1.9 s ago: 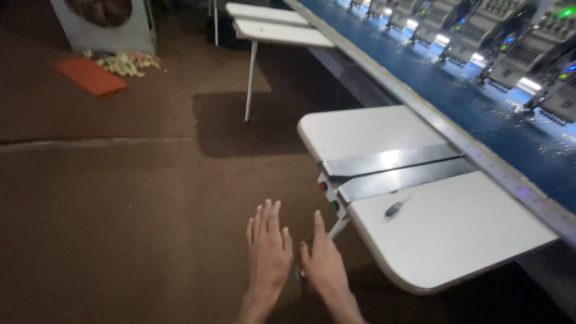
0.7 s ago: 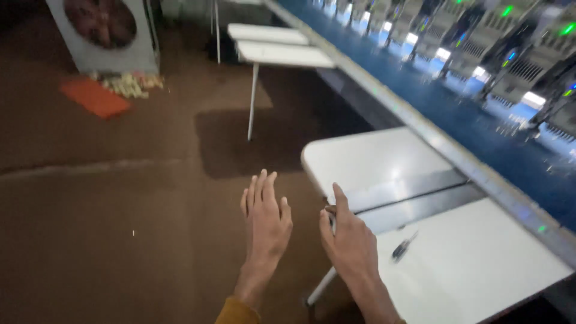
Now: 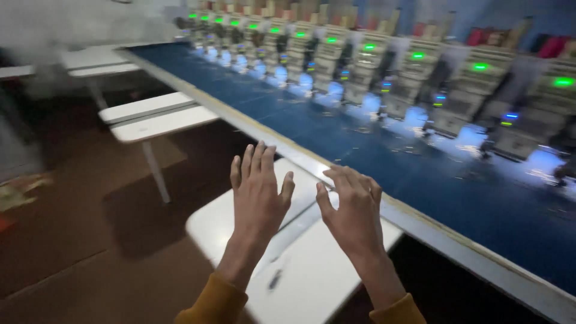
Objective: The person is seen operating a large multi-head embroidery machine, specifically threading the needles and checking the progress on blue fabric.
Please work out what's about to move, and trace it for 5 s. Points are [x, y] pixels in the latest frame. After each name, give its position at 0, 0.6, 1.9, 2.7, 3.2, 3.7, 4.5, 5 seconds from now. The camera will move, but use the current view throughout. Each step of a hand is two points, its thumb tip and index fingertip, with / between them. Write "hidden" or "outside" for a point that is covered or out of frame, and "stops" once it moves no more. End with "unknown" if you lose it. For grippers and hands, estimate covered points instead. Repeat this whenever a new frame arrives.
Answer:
left hand: [291, 175]/[272, 148] [479, 169]/[472, 156] [501, 189]/[500, 191] [514, 188]/[513, 190] [505, 178]/[504, 182] [506, 184]/[508, 185] [519, 184]/[519, 186] [510, 186]/[512, 186]
right hand: [319, 184]/[323, 174] [493, 182]/[492, 177] [513, 212]/[513, 209] [520, 205]/[521, 199] [529, 194]/[529, 190] [529, 191]/[527, 186] [538, 188]/[535, 185] [540, 190]/[541, 184]

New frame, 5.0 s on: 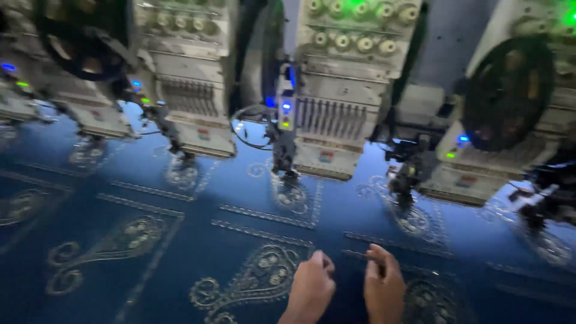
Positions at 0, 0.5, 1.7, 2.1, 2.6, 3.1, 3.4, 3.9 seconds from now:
left hand: [324, 276]/[329, 271] [174, 269]/[177, 272] [180, 265]/[185, 271] [239, 264]/[244, 262] [254, 261]/[246, 264] [185, 284]/[196, 299] [126, 305]/[144, 281] [208, 320]/[173, 289]
right hand: [375, 264]/[373, 246] [267, 271]/[284, 250] [267, 280]/[263, 286] [275, 276]/[276, 273] [280, 275]/[280, 274] [272, 278]/[274, 275] [227, 295]/[231, 294] [220, 288]/[226, 267]

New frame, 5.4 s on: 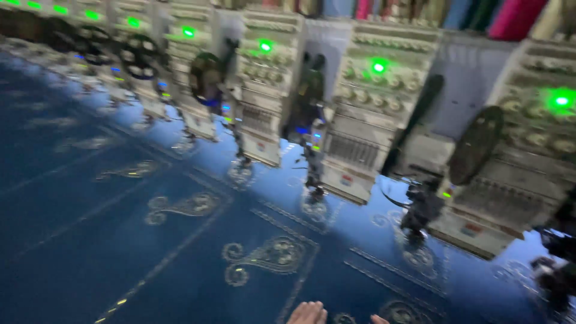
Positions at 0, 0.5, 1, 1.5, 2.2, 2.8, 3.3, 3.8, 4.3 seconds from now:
left hand: [329, 323]/[328, 310] [300, 322]/outside outside unknown

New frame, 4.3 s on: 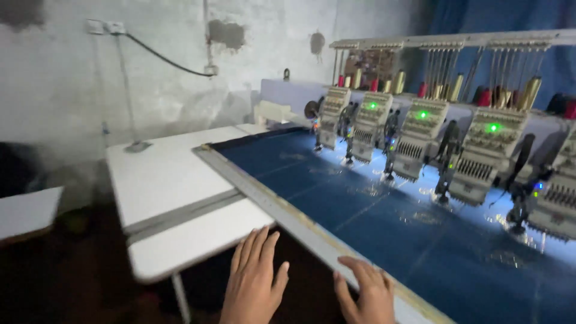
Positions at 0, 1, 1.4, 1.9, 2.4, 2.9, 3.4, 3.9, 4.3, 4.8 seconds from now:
left hand: [286, 262]/[277, 233] [317, 130]/[314, 125] [338, 142]/[335, 136] [440, 181]/[438, 174] outside outside outside outside outside outside
right hand: [339, 276]/[339, 261] [323, 148]/[324, 146] [342, 152]/[343, 150] [459, 178]/[469, 181] outside outside outside outside outside outside

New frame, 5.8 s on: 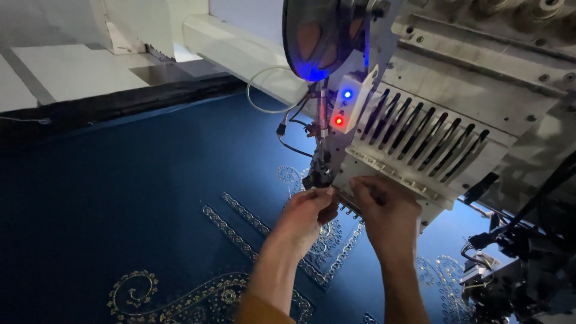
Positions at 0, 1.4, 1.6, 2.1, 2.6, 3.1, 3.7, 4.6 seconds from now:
thin gold embroidery thread: [344, 184] [344, 195] [341, 195] [336, 194] [336, 193] [330, 196] [314, 220] [331, 213]
left hand: [332, 193]/[334, 197] [334, 201]/[331, 207] [333, 199]/[330, 207] [331, 199]/[326, 203] [332, 192]/[324, 205] [328, 203]/[329, 205] [306, 210]/[312, 211] [320, 208]/[327, 198]
right hand: [354, 182]/[356, 180] [361, 187]/[357, 184] [352, 190]/[353, 189] [348, 195]/[346, 192] [348, 193]/[347, 190] [346, 189]/[349, 184] [317, 222]/[320, 222] [333, 217]/[335, 219]

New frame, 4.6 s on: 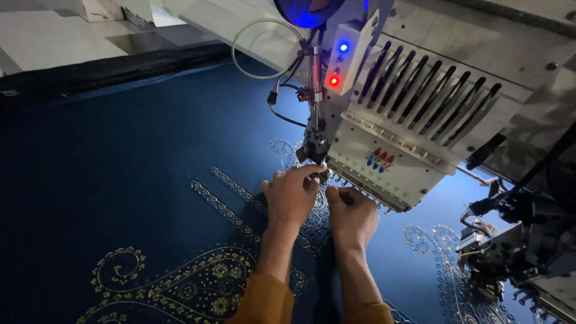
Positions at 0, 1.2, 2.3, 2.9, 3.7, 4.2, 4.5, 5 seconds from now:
left hand: [316, 179]/[323, 169] [316, 181]/[325, 167] [319, 187]/[329, 172] [318, 185]/[325, 170] [325, 175]/[325, 172] stops

